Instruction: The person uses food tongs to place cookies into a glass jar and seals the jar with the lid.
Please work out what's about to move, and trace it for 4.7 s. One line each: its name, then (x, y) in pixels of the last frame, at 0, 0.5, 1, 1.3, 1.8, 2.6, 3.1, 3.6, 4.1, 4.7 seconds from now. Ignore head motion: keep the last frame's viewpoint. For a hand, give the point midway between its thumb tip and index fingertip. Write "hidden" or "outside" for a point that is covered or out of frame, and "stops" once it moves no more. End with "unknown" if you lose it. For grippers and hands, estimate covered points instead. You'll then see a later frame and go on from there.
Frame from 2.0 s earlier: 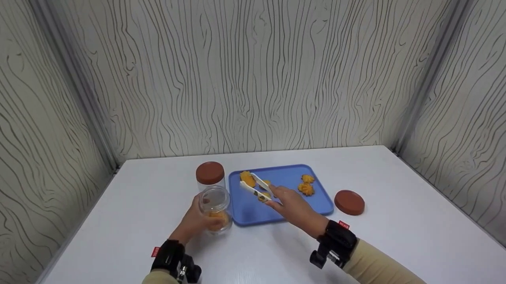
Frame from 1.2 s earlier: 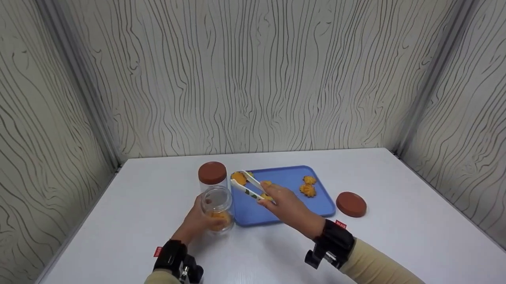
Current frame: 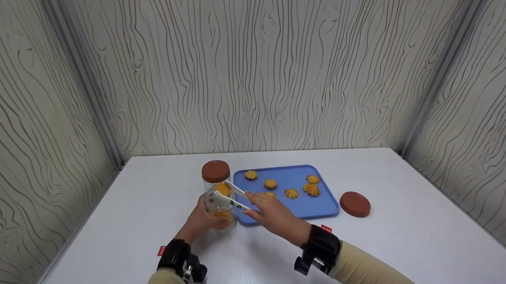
white-tipped metal food tongs: (245, 201) (246, 200) (266, 196) (273, 197) (286, 198) (289, 196) (287, 195) (285, 195) (288, 193) (276, 194)
golden flower-shaped cookie: (222, 189) (223, 215) (223, 215) (222, 215) hidden hidden hidden hidden hidden hidden
golden flower-shaped cookie: (270, 184) (270, 184) (270, 184) (270, 184) (270, 184) (270, 184) (270, 184) (269, 184) (273, 181) (255, 179)
right hand: (250, 209) (254, 208) (273, 204) (279, 205) (291, 206) (293, 205) (289, 206) (287, 206) (292, 205) (281, 202)

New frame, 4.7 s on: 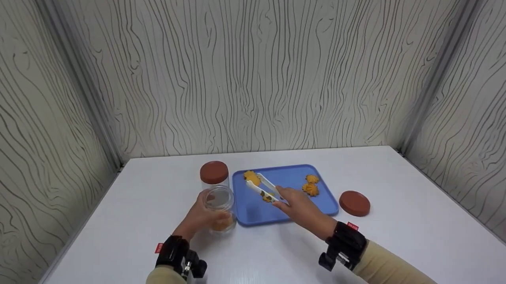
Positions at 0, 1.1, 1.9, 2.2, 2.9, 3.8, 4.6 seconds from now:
white-tipped metal food tongs: (275, 194) (243, 203) (260, 203) (267, 202) (286, 207) (289, 209) (285, 206)
golden flower-shaped cookie: (253, 180) (219, 192) (221, 203) (221, 203) (221, 203) (221, 203) hidden
right hand: (280, 202) (248, 211) (265, 211) (273, 210) (290, 215) (295, 218) (290, 215)

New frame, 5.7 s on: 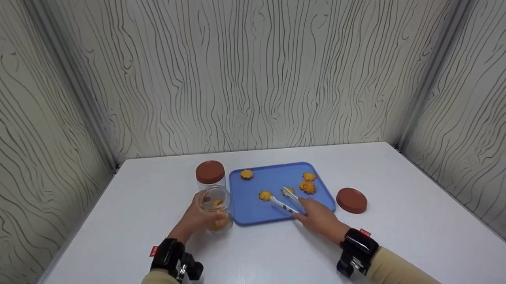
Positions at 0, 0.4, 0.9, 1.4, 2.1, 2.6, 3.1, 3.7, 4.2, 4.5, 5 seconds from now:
white-tipped metal food tongs: (299, 207) (312, 208) (326, 210) (336, 208) (344, 204) (339, 207) stops
red-brown jar lid: (352, 200) (352, 200) (352, 200) (352, 200) (352, 200) (351, 191) (351, 193) (352, 187) (332, 183) (313, 186) (303, 188)
right hand: (303, 214) (314, 216) (327, 217) (336, 217) (345, 212) (354, 197) (355, 194) (355, 191) (335, 187) (317, 189) (305, 192)

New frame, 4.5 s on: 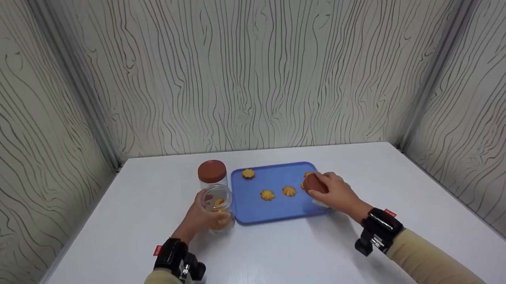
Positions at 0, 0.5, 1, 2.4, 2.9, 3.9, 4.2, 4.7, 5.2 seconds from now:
red-brown jar lid: (315, 185) (305, 187) (284, 192) (252, 200) (241, 203) (226, 201) (220, 196) (216, 194) (212, 194)
right hand: (318, 188) (307, 191) (286, 198) (254, 206) (244, 209) (230, 204) (224, 202) (220, 199) (214, 199)

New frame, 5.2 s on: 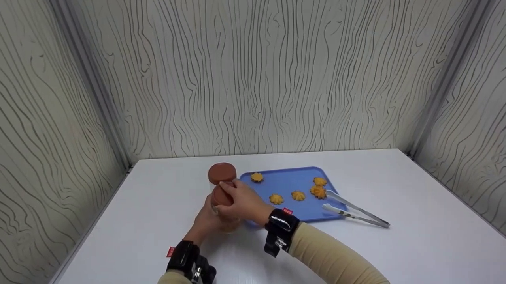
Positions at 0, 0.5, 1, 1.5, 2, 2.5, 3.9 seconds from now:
clear jar with cookies: (226, 220) (226, 222) (224, 224) (226, 223) (224, 224) (226, 224) (179, 202)
red-brown jar lid: (224, 196) (221, 197) (221, 197) (222, 199) (219, 198) (222, 196) (176, 188)
left hand: (233, 210) (232, 211) (231, 210) (233, 212) (230, 212) (233, 213) (184, 206)
right hand: (224, 202) (225, 200) (223, 202) (229, 203) (223, 201) (218, 204) (237, 192)

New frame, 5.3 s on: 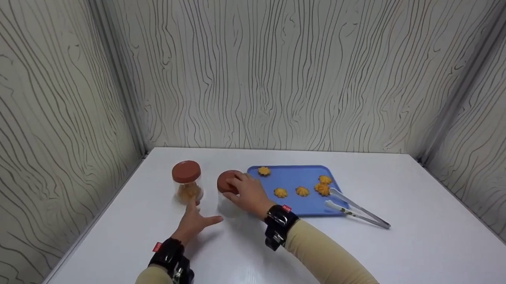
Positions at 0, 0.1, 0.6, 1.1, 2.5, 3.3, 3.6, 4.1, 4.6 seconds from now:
red-brown jar lid: (229, 181) (229, 182) (226, 186) (222, 184) (225, 182) (222, 180) (220, 185) (222, 181) (222, 181)
left hand: (215, 211) (220, 208) (235, 197) (236, 197) stops
right hand: (232, 194) (232, 195) (229, 199) (223, 190) (219, 193) (216, 201) (219, 192) (219, 196) (220, 202)

